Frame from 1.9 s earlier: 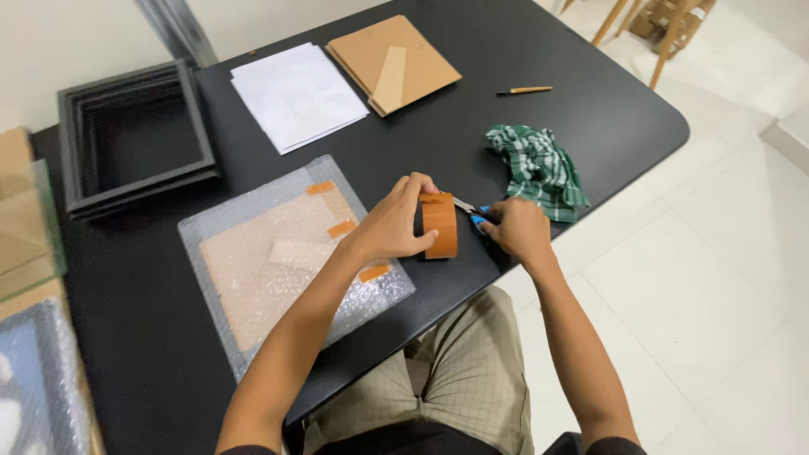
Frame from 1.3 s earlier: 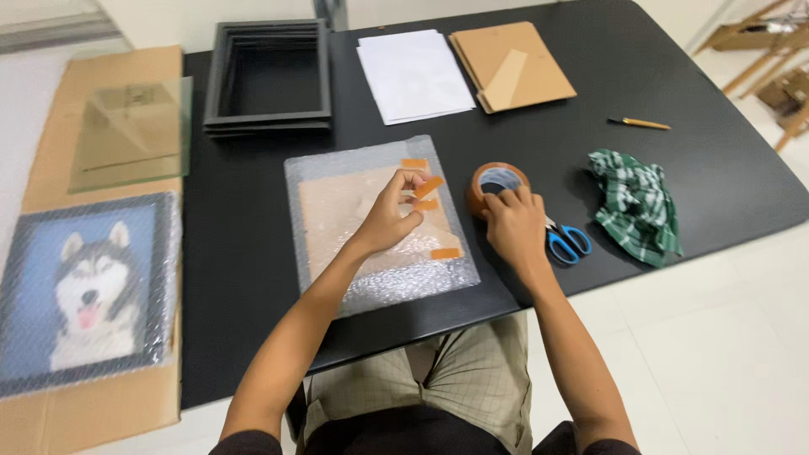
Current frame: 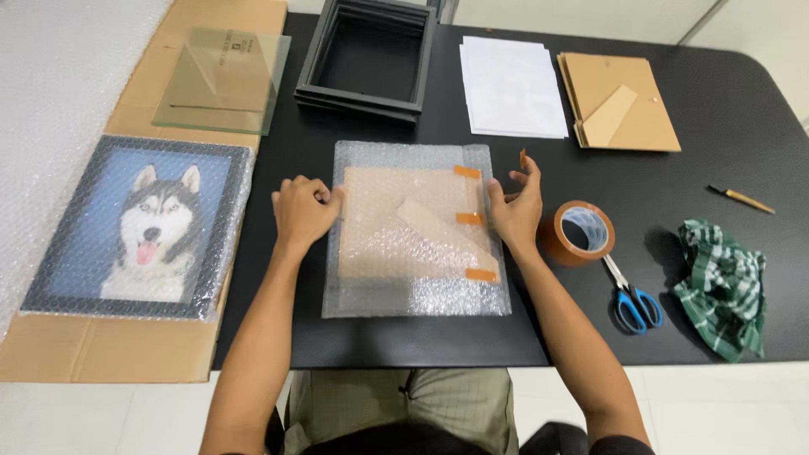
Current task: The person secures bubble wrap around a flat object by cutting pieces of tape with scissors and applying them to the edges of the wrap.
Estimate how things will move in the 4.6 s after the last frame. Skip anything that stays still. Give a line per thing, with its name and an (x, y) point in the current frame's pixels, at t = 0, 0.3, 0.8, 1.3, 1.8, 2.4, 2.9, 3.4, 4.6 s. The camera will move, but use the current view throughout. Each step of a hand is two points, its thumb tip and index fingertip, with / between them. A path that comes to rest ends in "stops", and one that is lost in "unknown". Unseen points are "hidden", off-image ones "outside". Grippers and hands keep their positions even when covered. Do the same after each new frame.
cut strip of brown tape: (522, 159) (519, 150) (525, 153) (433, 99) (422, 100) (420, 104) (422, 100) (415, 102) (446, 132)
left hand: (339, 194)/(326, 206) (347, 162)/(327, 181) (338, 186)/(328, 187) (399, 162)/(403, 153) (401, 162)/(403, 157) (404, 159)/(407, 155) (404, 167)/(404, 160) (408, 162)/(410, 157) (417, 188)/(412, 167)
right hand: (493, 181)/(527, 157) (499, 173)/(524, 152) (498, 188)/(529, 157) (437, 151)/(432, 105) (433, 152)/(426, 108) (431, 158)/(421, 113) (426, 159)/(421, 110) (426, 159)/(419, 111) (453, 127)/(452, 121)

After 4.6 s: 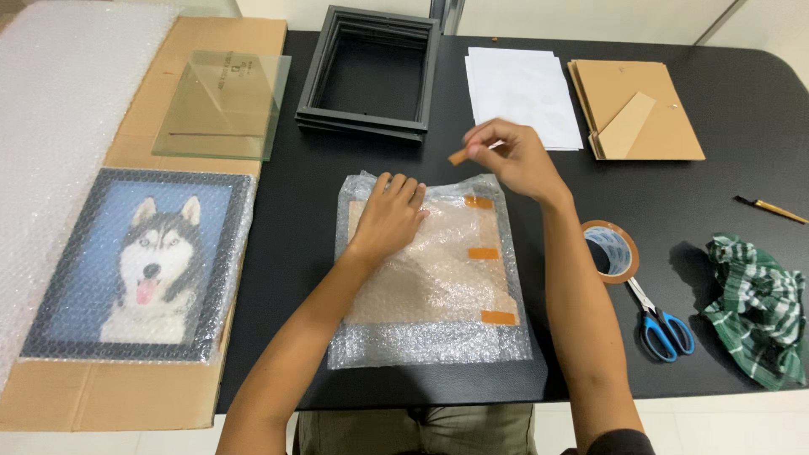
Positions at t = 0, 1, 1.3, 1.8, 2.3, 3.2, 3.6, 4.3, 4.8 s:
cut strip of brown tape: (459, 157) (507, 145) (517, 141) (504, 139) (502, 145) (441, 138) (440, 143) (443, 160) (473, 157)
left hand: (428, 212)/(422, 190) (440, 183)/(444, 166) (441, 185)/(445, 181) (442, 182)/(449, 178) (437, 187)/(445, 180) (361, 187)/(375, 172) (353, 186)/(357, 182) (429, 218)/(432, 181) (438, 228)/(428, 200)
right hand: (466, 151)/(465, 145) (492, 182)/(513, 146) (501, 183)/(517, 142) (504, 189)/(499, 139) (503, 190)/(501, 152) (454, 189)/(445, 149) (454, 189)/(443, 154) (449, 199)/(446, 169) (482, 155)/(480, 150)

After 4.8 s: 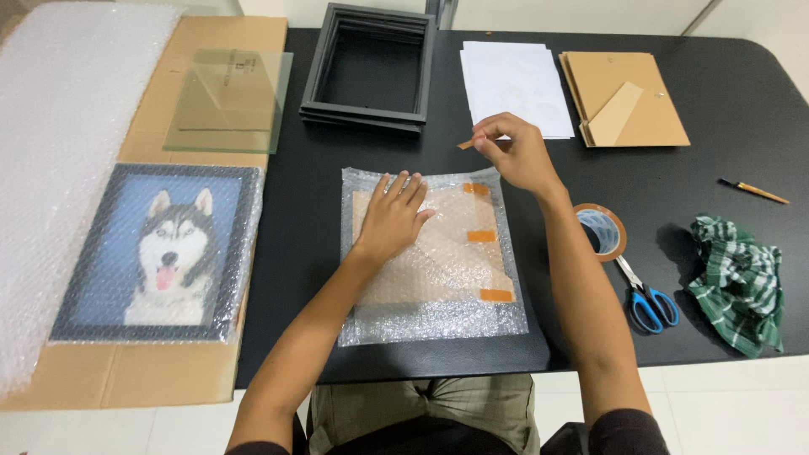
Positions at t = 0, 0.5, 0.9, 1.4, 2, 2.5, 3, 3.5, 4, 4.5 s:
cut strip of brown tape: (466, 144) (430, 174) (427, 189) (427, 191) (425, 188) stops
left hand: (436, 213)/(426, 187) (427, 203)/(423, 192) (417, 199)/(417, 182) (417, 200)/(422, 195) (416, 206)/(423, 199) (416, 204)/(422, 193) (418, 212)/(422, 198) (359, 192)/(366, 184) (400, 220)/(406, 207) (376, 220)/(375, 210)
right hand: (475, 142)/(473, 137) (432, 173)/(431, 170) (425, 185)/(422, 184) (425, 185)/(426, 186) (430, 163)/(430, 168) (424, 174)/(427, 176) (426, 185)/(428, 186) (480, 198)/(473, 179) (448, 212)/(441, 198) (473, 208)/(472, 199)

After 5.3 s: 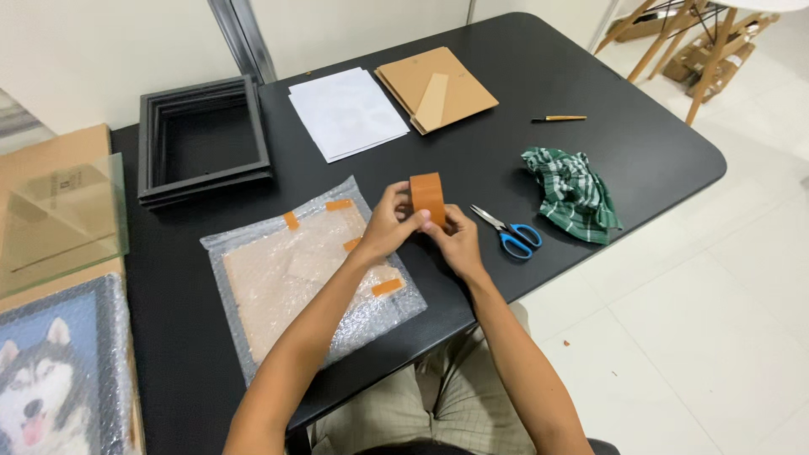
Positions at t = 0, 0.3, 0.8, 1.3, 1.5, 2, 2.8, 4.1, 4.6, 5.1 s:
roll of brown packing tape: (427, 200) (423, 204) (427, 205) (429, 202) (429, 201) (438, 217) (437, 230) stops
blue-handled scissors: (507, 231) (507, 231) (507, 231) (507, 231) (507, 231) (507, 231) (507, 231) (505, 227) (477, 219) (471, 218)
left hand: (432, 214)/(411, 185) (414, 212)/(404, 182) (421, 218)/(422, 196) (427, 212)/(427, 210) (427, 209)/(424, 208) (431, 214)/(428, 216) (443, 207)/(435, 205) (435, 207)/(434, 213) (428, 237)/(433, 214) (427, 238)/(434, 213)
right hand: (420, 223)/(426, 210) (421, 222)/(437, 205) (423, 224)/(436, 202) (426, 223)/(437, 210) (428, 221)/(438, 210) (442, 217)/(442, 214) (445, 210)/(444, 214) (521, 245)/(511, 217) (494, 234)/(485, 205) (489, 230)/(475, 208)

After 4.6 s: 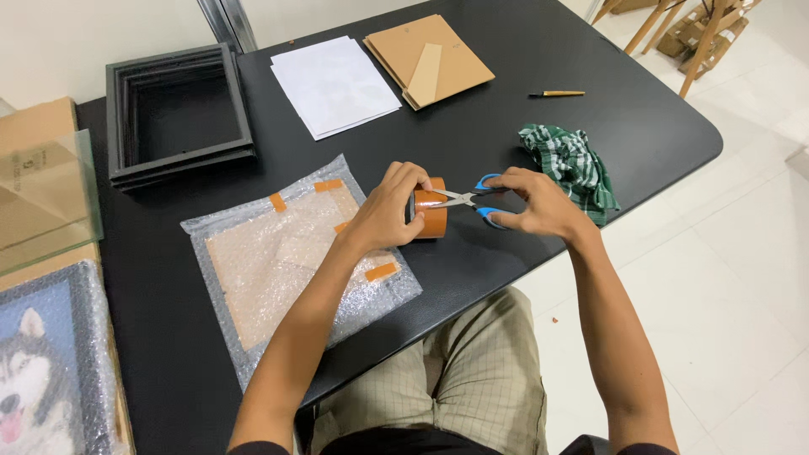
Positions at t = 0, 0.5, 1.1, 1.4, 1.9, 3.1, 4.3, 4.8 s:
roll of brown packing tape: (429, 209) (430, 208) (432, 208) (430, 208) (432, 209) (430, 146) stops
blue-handled scissors: (473, 200) (466, 199) (473, 200) (498, 199) (487, 203) stops
cut strip of brown tape: hidden hidden hidden (427, 186) (429, 189) (365, 128) (337, 173) (335, 173)
left hand: (421, 218)/(426, 194) (420, 219)/(427, 193) (422, 223)/(427, 195) (420, 223)/(425, 188) (419, 223)/(426, 188) (314, 179)/(319, 167) (345, 201)/(331, 185) (346, 200)/(332, 178)
right hand: (490, 214)/(480, 184) (484, 210)/(470, 188) (490, 209)/(479, 189) (508, 213)/(510, 193) (454, 194)/(456, 174) (376, 148)/(372, 125) (335, 160)/(334, 167) (331, 163)/(332, 168)

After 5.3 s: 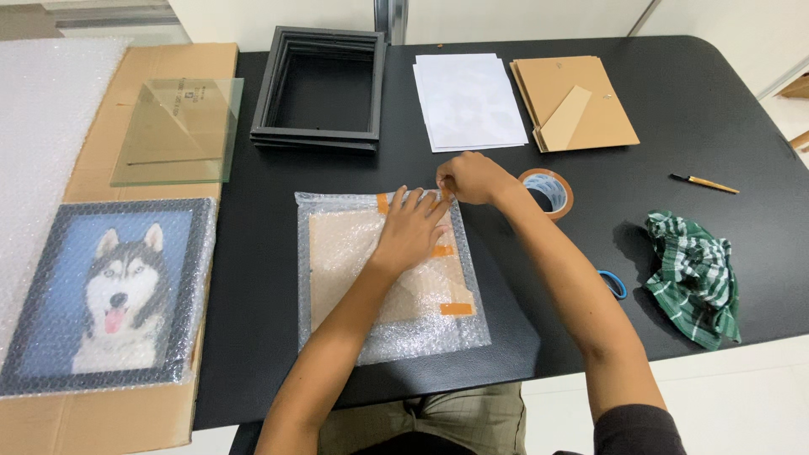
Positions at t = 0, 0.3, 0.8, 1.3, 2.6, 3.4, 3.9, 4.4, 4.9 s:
roll of brown packing tape: (545, 195) (545, 195) (545, 195) (546, 197) (421, 219) (330, 249) (333, 244) (329, 247) (339, 248)
cut strip of brown tape: (446, 193) (445, 195) (443, 197) (448, 196) hidden (427, 226) stops
left hand: (449, 227)/(448, 204) (449, 229)/(447, 209) (447, 231)/(446, 206) (449, 226)/(451, 203) (420, 263)/(414, 254) (300, 262)/(292, 250) (302, 260)/(303, 250) (297, 266)/(297, 268) (299, 255)/(304, 254)
right hand: (445, 182)/(442, 183) (446, 184)/(441, 184) (449, 202)/(445, 196) (535, 241)/(557, 217) (426, 246)/(429, 231) (316, 261)/(310, 257) (322, 253)/(310, 246) (321, 249)/(327, 252) (329, 238)/(336, 239)

